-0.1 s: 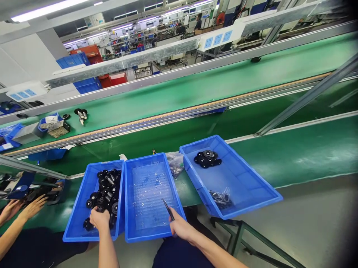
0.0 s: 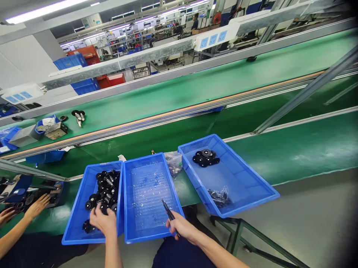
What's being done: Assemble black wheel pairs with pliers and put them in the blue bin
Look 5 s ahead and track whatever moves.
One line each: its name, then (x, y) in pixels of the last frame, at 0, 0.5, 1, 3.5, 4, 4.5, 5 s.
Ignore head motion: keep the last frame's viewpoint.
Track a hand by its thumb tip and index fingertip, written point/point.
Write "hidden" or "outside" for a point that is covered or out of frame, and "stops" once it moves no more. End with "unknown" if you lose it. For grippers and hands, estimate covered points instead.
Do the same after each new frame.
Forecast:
black pliers: (169, 214) (164, 216) (191, 205) (168, 212) (140, 229) stops
black wheel pair: hidden hidden hidden (136, 200) (123, 210) (124, 208) (125, 208)
left hand: (110, 206)/(103, 203) (157, 200)/(155, 199) (166, 188)/(161, 187) (140, 199)/(127, 188) (123, 209)/(113, 198) (124, 208)/(115, 196) (127, 206)/(119, 195)
right hand: (173, 229)/(163, 218) (169, 233)/(162, 223) (193, 219)/(189, 211) (173, 228)/(165, 205) (153, 237)/(141, 218) (152, 235)/(140, 216) (149, 237)/(141, 216)

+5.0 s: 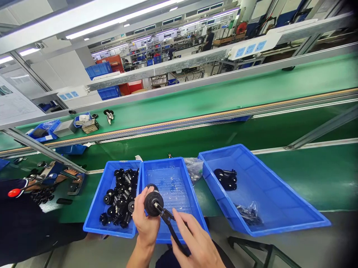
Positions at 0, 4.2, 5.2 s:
black pliers: (171, 225) (175, 217) (174, 217)
black wheel pair: (153, 202) (158, 194) (157, 195)
left hand: (154, 201)/(147, 189) (155, 190)/(156, 189) unknown
right hand: (179, 235)/(173, 211) (177, 222)/(177, 204) (176, 222)/(177, 204)

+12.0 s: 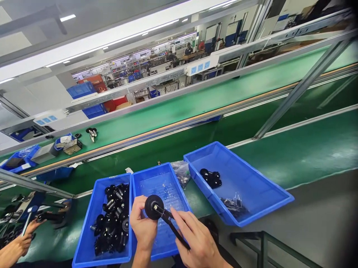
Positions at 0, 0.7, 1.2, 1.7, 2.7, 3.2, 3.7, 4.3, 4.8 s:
black pliers: (173, 224) (168, 225) (166, 225) (165, 223) (218, 210) (262, 204) (262, 206) (255, 209) (210, 206)
black wheel pair: (154, 207) (149, 208) (148, 207) (133, 202) hidden hidden hidden hidden hidden
black wheel pair: hidden hidden hidden hidden hidden hidden (213, 179) (218, 169) (176, 190)
left hand: (155, 205)/(152, 211) (151, 205)/(148, 211) (147, 204)/(147, 209) (132, 203)/(128, 206) (202, 170)/(198, 170) (217, 164)/(213, 165) (212, 185)/(212, 178) (226, 175)/(216, 169) (178, 190)/(173, 184)
right hand: (184, 233)/(172, 209) (179, 233)/(167, 212) (178, 239)/(165, 210) (173, 239)/(162, 211) (228, 231)/(213, 197) (269, 218)/(261, 191) (275, 226)/(265, 196) (259, 221)/(253, 201) (213, 213)/(210, 191)

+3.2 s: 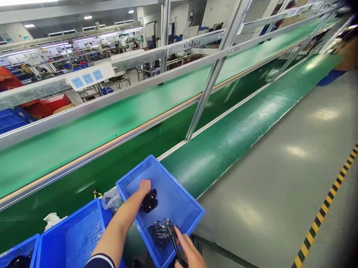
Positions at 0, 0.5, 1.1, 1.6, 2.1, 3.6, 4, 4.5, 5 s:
black pliers: (176, 243) (179, 239) (170, 253) outside outside outside outside outside outside
black wheel pair: hidden (151, 201) (147, 198) outside outside outside outside outside outside
left hand: (154, 182)/(151, 183) (149, 210)/(151, 199) (150, 209)/(148, 194) outside outside outside outside outside outside
right hand: (182, 258)/(175, 226) (189, 260)/(180, 227) outside/(169, 240) outside outside outside outside outside outside

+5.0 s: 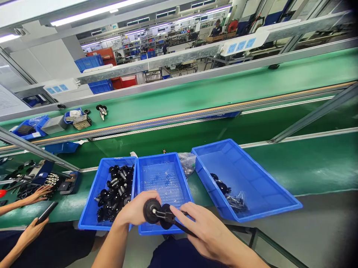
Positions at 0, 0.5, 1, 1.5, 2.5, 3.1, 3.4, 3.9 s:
black pliers: (173, 220) (174, 219) (174, 222) (177, 222) (180, 223) (187, 209) (187, 205) hidden
black wheel pair: (158, 213) (159, 213) (160, 214) (162, 213) (165, 212) (134, 196) (114, 191) hidden
left hand: (156, 221)/(157, 211) (156, 218)/(157, 209) (155, 218)/(158, 211) (157, 217)/(161, 211) (159, 216)/(163, 210) (136, 201)/(133, 196) (118, 194)/(111, 190) (170, 187)/(165, 185)
right hand: (195, 229)/(171, 209) (196, 230)/(170, 208) (194, 231)/(172, 211) (197, 229)/(177, 213) (201, 233)/(177, 211) (191, 219)/(183, 196) (187, 217)/(183, 193) unknown

